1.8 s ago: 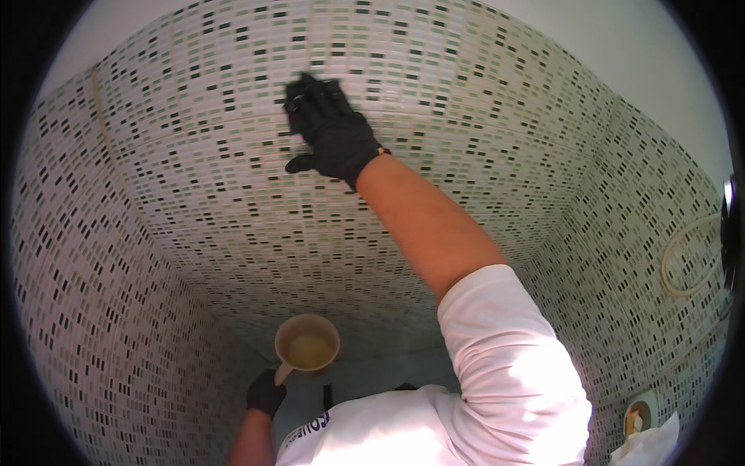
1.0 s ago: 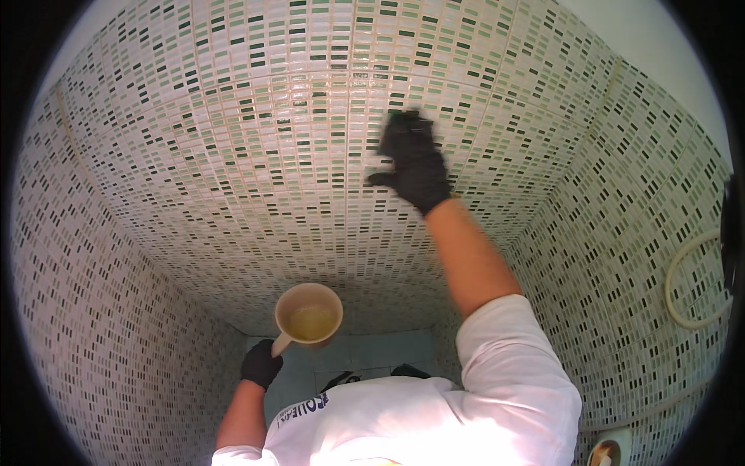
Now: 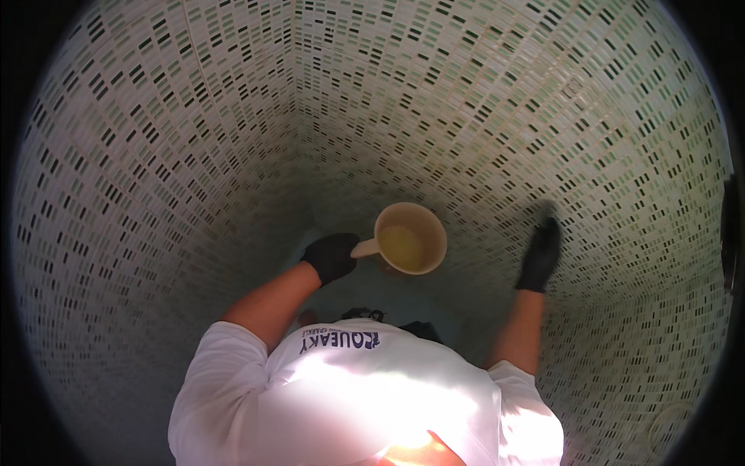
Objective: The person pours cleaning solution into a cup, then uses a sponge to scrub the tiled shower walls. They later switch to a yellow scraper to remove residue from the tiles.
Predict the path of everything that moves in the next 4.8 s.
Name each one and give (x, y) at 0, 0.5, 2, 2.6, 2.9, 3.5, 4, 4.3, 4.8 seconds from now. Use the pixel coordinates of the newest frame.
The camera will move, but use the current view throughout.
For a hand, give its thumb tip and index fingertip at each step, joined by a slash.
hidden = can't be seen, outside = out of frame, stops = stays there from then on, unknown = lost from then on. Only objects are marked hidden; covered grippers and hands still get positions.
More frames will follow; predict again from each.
beige plastic cup with handle: (410, 239) (375, 228) (321, 214) (312, 216) (307, 216) (307, 210) (301, 214) (301, 216) (307, 219)
dark green scouring sponge: (545, 216) (366, 245) outside outside (328, 53) (312, 18) outside outside (360, 63)
left hand: (351, 259)/(355, 250) (317, 242)/(323, 236) (280, 242)/(281, 235) (273, 250)/(274, 242) (266, 246)/(268, 243) (267, 244)/(268, 239) (265, 249)/(265, 243) stops
right hand: (537, 227)/(547, 216) (357, 248)/(359, 245) outside outside (326, 70)/(313, 44) (306, 36)/(297, 13) (311, 11)/outside (326, 7)/outside (359, 74)/(351, 51)

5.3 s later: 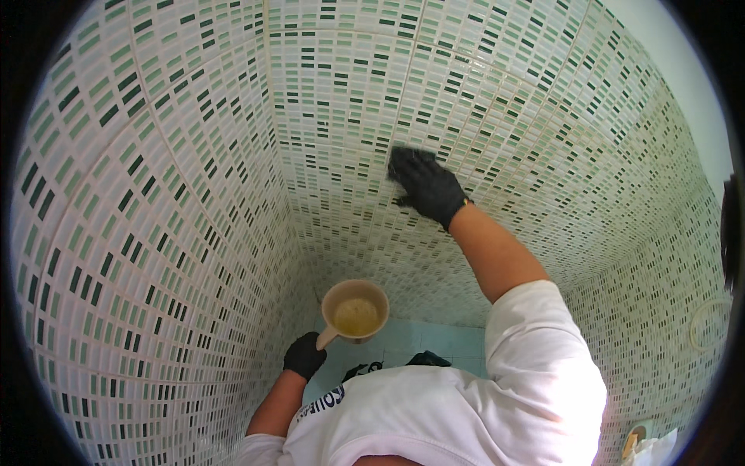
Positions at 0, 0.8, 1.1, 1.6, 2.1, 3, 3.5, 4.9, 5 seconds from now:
beige plastic cup with handle: (355, 310) (370, 315) (378, 316) (385, 316) (402, 314) (467, 311) (476, 311) (485, 315) (486, 316)
dark green scouring sponge: (410, 163) (476, 114) (491, 127) (545, 76) (563, 85) (500, 201) (549, 187) (611, 207) (649, 180)
left hand: (323, 352)/(319, 343) (332, 347)/(331, 339) (342, 344)/(341, 337) (351, 343)/(348, 332) (371, 342)/(370, 332) (454, 336)/(451, 328) (466, 335)/(463, 325) (477, 331)/(474, 324) (479, 331)/(476, 324)
right hand: (404, 198)/(393, 163) (459, 153)/(471, 111) (467, 165)/(489, 122) (526, 104)/(570, 77) (555, 114)/(600, 94) (539, 235)/(556, 204) (571, 222)/(599, 199) (618, 214)/(642, 213) (648, 188)/(670, 191)

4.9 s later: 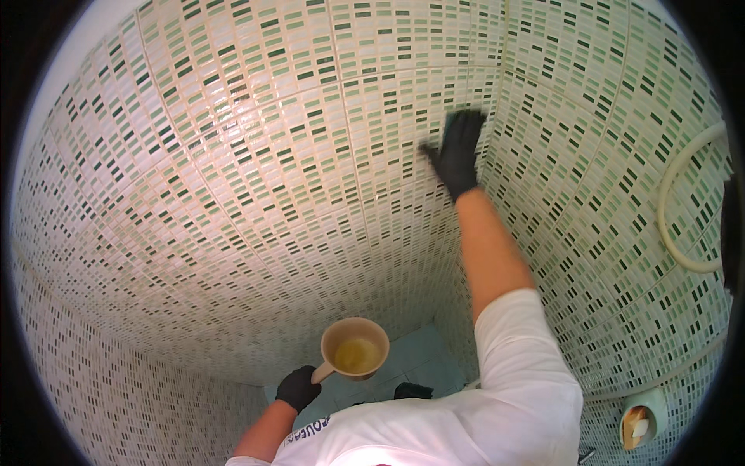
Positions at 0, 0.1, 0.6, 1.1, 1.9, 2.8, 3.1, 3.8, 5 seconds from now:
beige plastic cup with handle: (354, 348) (356, 348) (362, 348) (360, 348) (406, 387) (414, 395) (405, 394) stops
dark green scouring sponge: (464, 123) (486, 58) (475, 172) (458, 177) (399, 397) stops
left hand: (317, 385)/(316, 377) (320, 384)/(318, 376) (322, 381)/(321, 373) (317, 383)/(316, 371) (360, 393)/(365, 388) (385, 407)/(387, 403) (378, 403)/(383, 391) (382, 387)/(392, 369) (266, 446)/(265, 420)
right hand: (416, 145)/(459, 111) (437, 72)/(483, 44) (435, 176)/(473, 162) (443, 186)/(462, 173) (400, 399)/(403, 396) outside outside outside outside

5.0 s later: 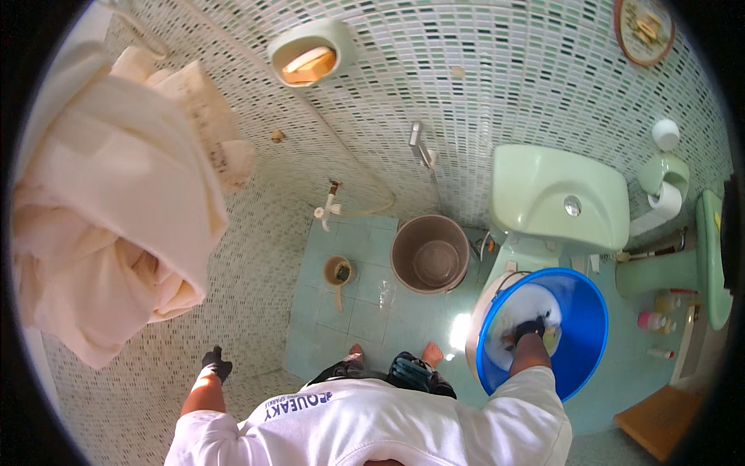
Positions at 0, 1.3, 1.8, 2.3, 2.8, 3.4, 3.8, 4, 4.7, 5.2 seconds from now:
yellow scraper: hidden (273, 245) (99, 262) (91, 268) (89, 268) (84, 268) (93, 265) (100, 252) (101, 231) (88, 242)
left hand: (228, 365)/(217, 347) (228, 363)/(218, 356) (254, 399)/(245, 401) (278, 423)/(275, 431) (267, 421)/(261, 427) (253, 404)/(243, 404) (250, 406)/(242, 406) (252, 404)/(244, 405) (251, 366)/(243, 370) (258, 387)/(254, 394)
right hand: (516, 334)/(519, 323) (276, 262)/(277, 244) (100, 268)/(103, 253) (92, 275)/(92, 262) (90, 272)/(92, 268) (87, 271)/(89, 270) (94, 272)/(95, 258) (102, 257)/(104, 243) (107, 228)/(101, 221) (92, 249)/(89, 234)

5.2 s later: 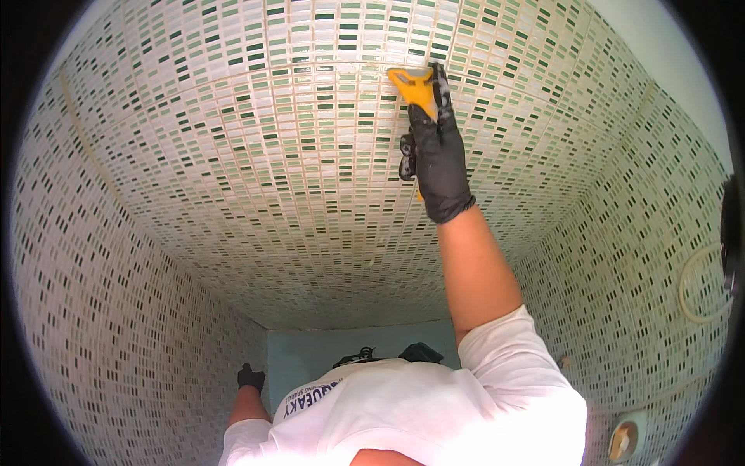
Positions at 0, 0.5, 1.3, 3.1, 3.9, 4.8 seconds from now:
yellow scraper: (417, 90) (437, 110) (433, 102) (440, 126) (429, 107) (440, 108)
left hand: (261, 376)/(246, 364) (238, 351)/(228, 335) (242, 350)/(231, 333) (254, 351)/(240, 336) (289, 397)/(271, 389) (282, 378)/(264, 366)
right hand: (412, 114)/(432, 84) (437, 126)/(451, 106) (431, 115)/(449, 91) (443, 150)/(457, 102) (455, 122)/(431, 85) (465, 123)/(439, 85)

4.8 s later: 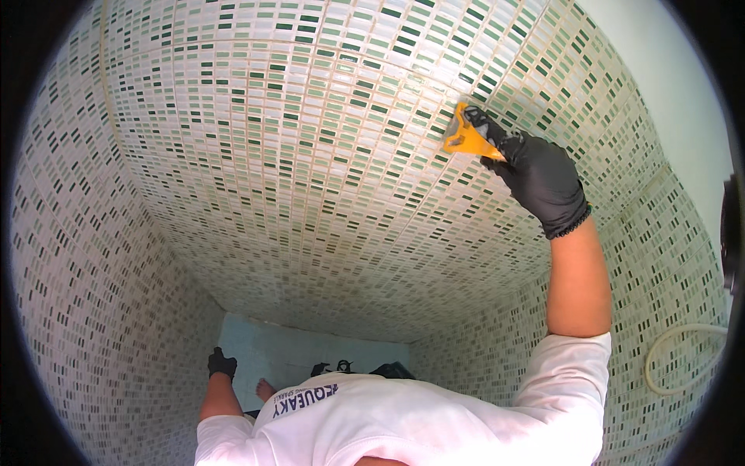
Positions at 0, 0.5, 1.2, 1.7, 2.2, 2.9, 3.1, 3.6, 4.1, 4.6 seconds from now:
yellow scraper: (468, 137) (452, 128) (483, 144) (433, 123) (451, 130) (438, 124) (417, 119) (378, 105) (332, 90) (357, 99)
left hand: (230, 365)/(214, 349) (231, 365)/(216, 353) (227, 366)/(213, 352) (232, 359)/(217, 344) (216, 350)/(204, 336) (214, 343)/(203, 327) (210, 346)/(199, 332) (207, 353)/(195, 336) (207, 335)/(196, 318) (207, 321)/(199, 301)
right hand: (488, 159)/(475, 115) (485, 156)/(467, 114) (504, 171)/(492, 125) (462, 148)/(440, 103) (477, 157)/(453, 110) (469, 155)/(444, 105) (442, 147)/(414, 96) (407, 132)/(382, 86) (359, 116)/(334, 70) (381, 126)/(368, 77)

